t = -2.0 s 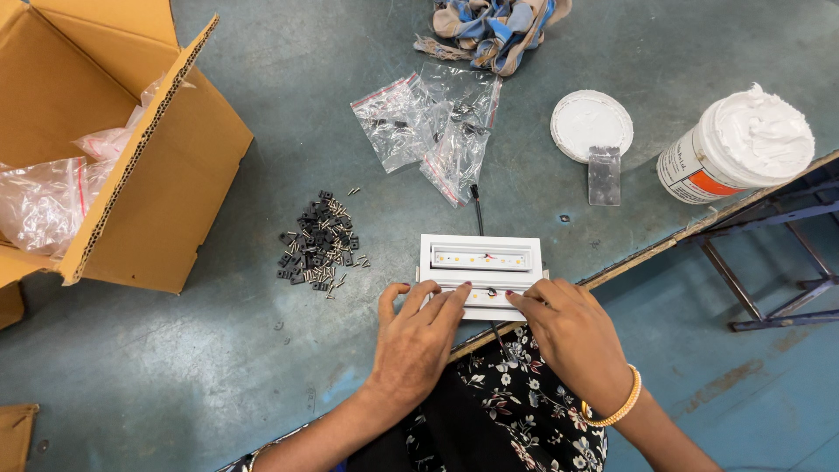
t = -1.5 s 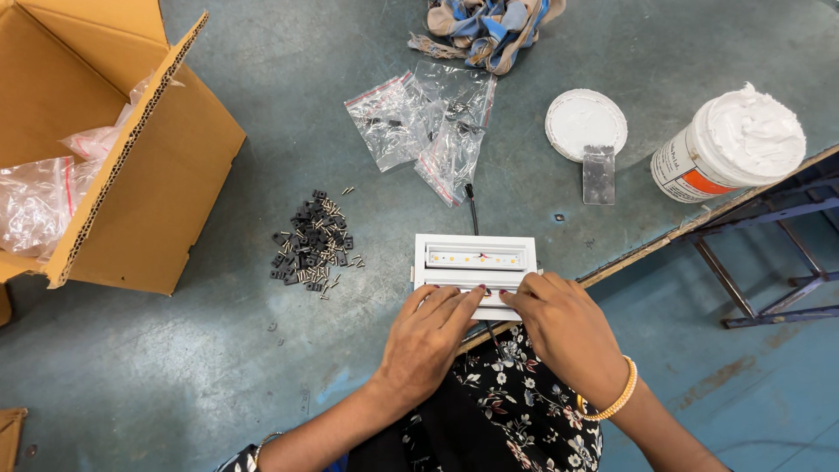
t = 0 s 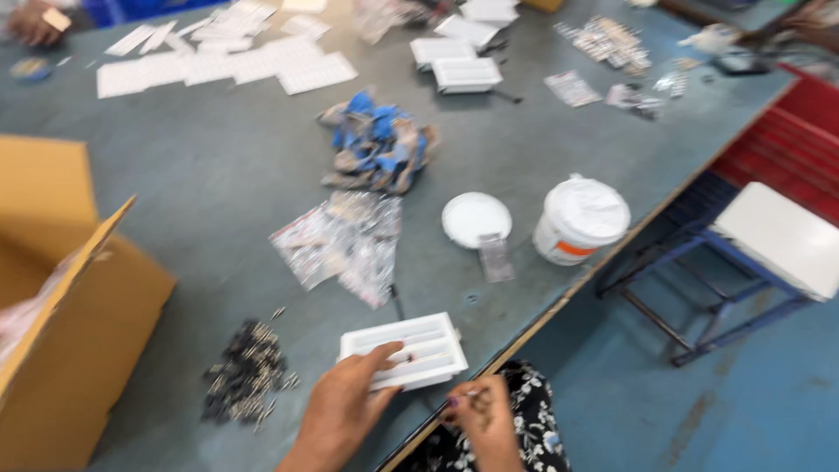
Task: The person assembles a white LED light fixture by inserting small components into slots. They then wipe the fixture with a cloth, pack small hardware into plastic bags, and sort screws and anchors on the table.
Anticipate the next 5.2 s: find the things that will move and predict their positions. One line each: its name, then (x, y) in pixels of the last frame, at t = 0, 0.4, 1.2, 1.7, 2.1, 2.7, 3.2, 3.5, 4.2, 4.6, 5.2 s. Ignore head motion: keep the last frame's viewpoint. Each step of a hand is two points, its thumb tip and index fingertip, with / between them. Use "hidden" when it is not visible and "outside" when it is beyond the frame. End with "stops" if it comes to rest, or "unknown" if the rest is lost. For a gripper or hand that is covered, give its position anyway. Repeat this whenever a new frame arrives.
white LED light fixture: (402, 353) (400, 352) (398, 368) (397, 374) (385, 391) (397, 377) (401, 371) (404, 371) (426, 373) (428, 373) (416, 379)
left hand: (395, 389)/(399, 342) (404, 378)/(400, 328) (403, 406)/(410, 371) (391, 415)/(401, 390) (396, 426)/(402, 409) (372, 390)/(373, 377) (360, 374)/(363, 364) (368, 378)/(367, 372) (395, 388)/(397, 353) (411, 389)/(417, 356) (407, 406)/(405, 382)
right hand: (460, 401)/(470, 393) (427, 400)/(445, 388) (474, 434)/(496, 426) (488, 425)/(493, 401) (461, 414)/(468, 401) (441, 390)/(440, 367) (421, 383)/(413, 357) (421, 381)/(409, 357) (439, 388)/(430, 344) (449, 388)/(441, 342) (449, 385)/(427, 343)

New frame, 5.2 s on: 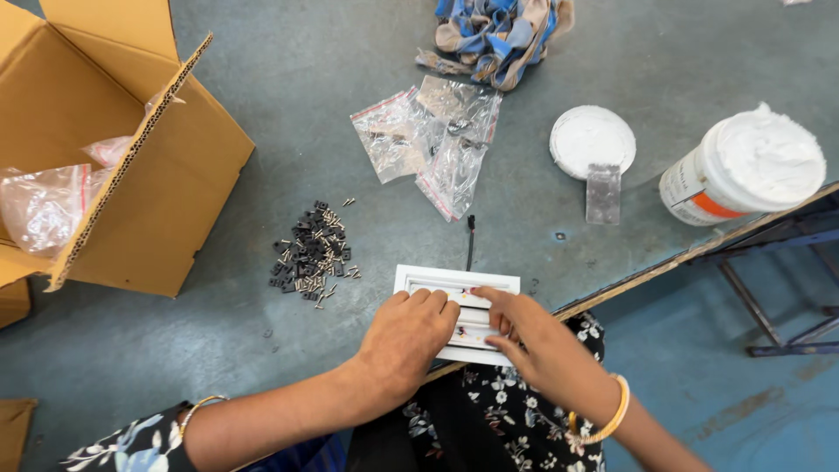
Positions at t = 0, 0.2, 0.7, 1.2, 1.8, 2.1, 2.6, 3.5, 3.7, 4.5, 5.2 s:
white LED light fixture: (456, 315) (452, 315) (446, 299) (441, 297) (442, 304) (476, 323) stops
blue and beige checked cloth: (498, 38) (498, 38) (498, 38) (498, 38) (498, 38) (498, 38) (498, 38) (498, 38) (498, 38) (513, 14) (680, 268)
left hand: (441, 348)/(444, 323) (426, 327)/(431, 317) (421, 312)/(422, 308) (422, 325)/(421, 305) (417, 361)/(432, 313) (419, 361)/(421, 308) (313, 279)/(385, 258) (342, 270)/(404, 254) (345, 268)/(406, 253) (564, 63)/outside (649, 347)/(681, 255)
right hand: (494, 341)/(479, 290) (486, 343)/(459, 283) (476, 327)/(436, 259) (469, 323)/(432, 255) (493, 322)/(479, 262) (530, 315)/(528, 268) (607, 301)/(543, 278) (598, 310)/(538, 290) (594, 309)/(537, 289) (657, 306)/(609, 279) (621, 308)/(597, 260)

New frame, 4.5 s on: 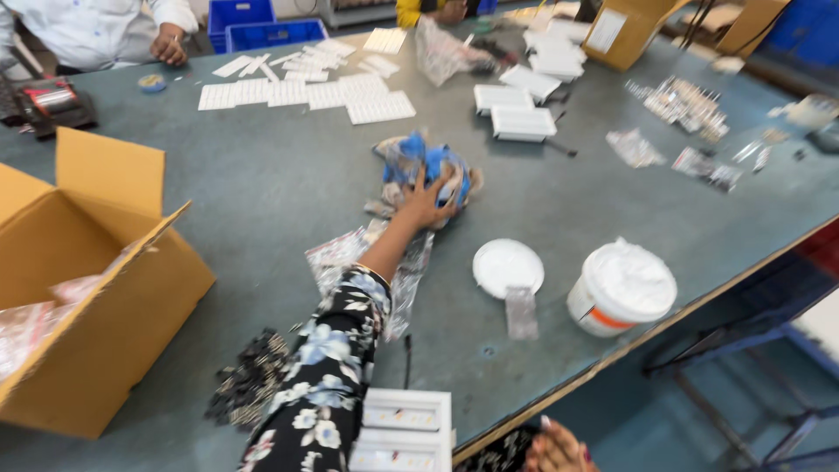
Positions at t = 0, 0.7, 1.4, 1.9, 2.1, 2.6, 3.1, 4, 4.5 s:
white LED light fixture: (400, 434) (400, 434) (400, 434) (400, 434) (400, 434) (400, 434) (400, 434) (372, 462) (367, 466)
blue and beige checked cloth: (425, 178) (549, 379) (405, 442) (343, 446) (333, 458) outside outside outside outside
left hand: (464, 212)/(457, 166) (492, 461)/(498, 370) outside outside outside outside outside outside outside
right hand: (577, 426)/(534, 400) (524, 428)/(503, 380) outside/(378, 439) outside/(379, 435) outside/(343, 437) (383, 455)/(374, 441) outside outside/(406, 415) outside/(400, 409)

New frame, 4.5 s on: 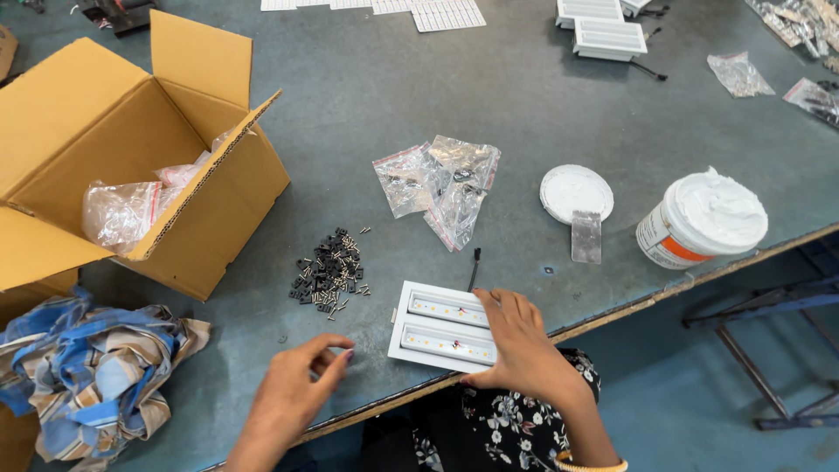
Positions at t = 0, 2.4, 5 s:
white LED light fixture: (450, 328) (806, 145) (806, 145)
small clear zip bag of hardware: (455, 215) (455, 215) (471, 238)
left hand: (347, 354)/(350, 342) (445, 323)/(441, 317) (428, 249)/(430, 244)
right hand: (466, 384)/(480, 287) outside (459, 249)/(458, 244)

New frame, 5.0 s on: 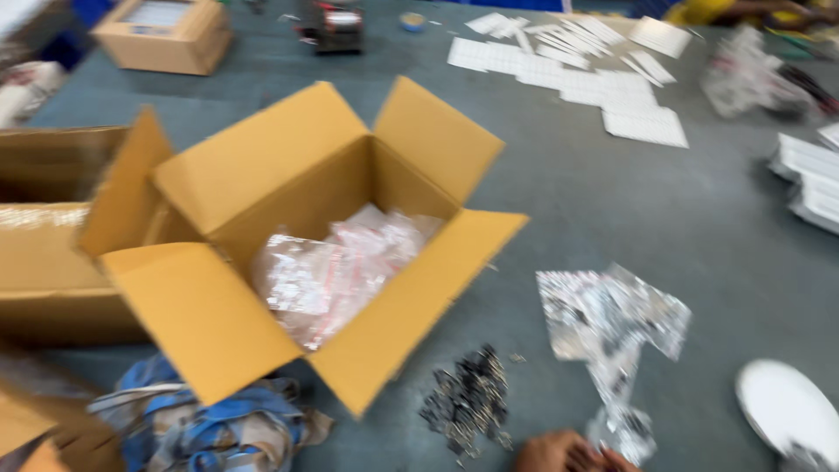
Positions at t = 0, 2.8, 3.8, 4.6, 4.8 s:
small clear zip bag of hardware: (620, 434) (636, 441) outside outside outside
left hand: (590, 468)/(590, 457) outside/(609, 468) outside outside outside
right hand: (593, 431)/(591, 420) (461, 318)/(456, 249) outside outside outside

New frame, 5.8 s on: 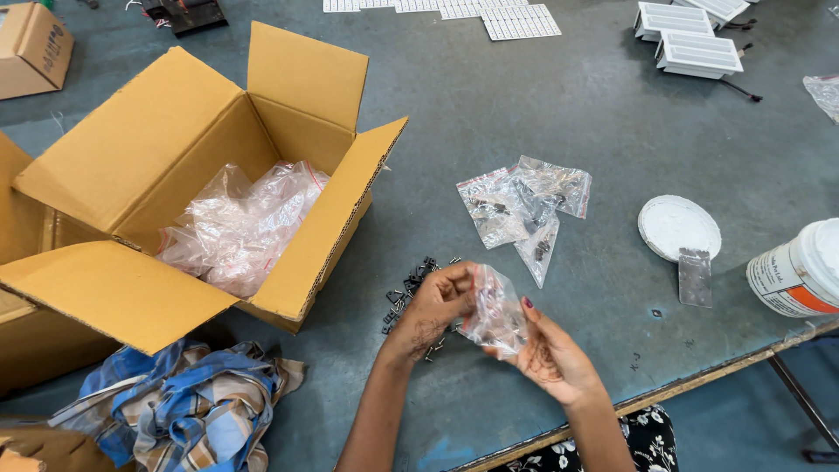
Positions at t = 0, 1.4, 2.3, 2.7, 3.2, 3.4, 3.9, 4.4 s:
small clear zip bag of hardware: (496, 312) (498, 288) (468, 296) hidden hidden hidden hidden hidden
small clear zip bag of hardware: (539, 249) (539, 249) (539, 249) (569, 293) (582, 358) (529, 329) (525, 320) (531, 327)
left hand: (485, 292)/(493, 284) (466, 260)/(454, 242) (472, 275)/(485, 294) (496, 292)/(494, 304) (537, 348)/(533, 346) (529, 328)/(519, 333) (538, 333)/(535, 333) (549, 342)/(536, 347)
right hand: (532, 307)/(502, 304) (536, 271)/(535, 234) (553, 280)/(564, 263) (591, 292)/(583, 293) (616, 319)/(602, 320) (607, 319)/(612, 309) (539, 352)/(544, 341) (551, 353)/(550, 351)

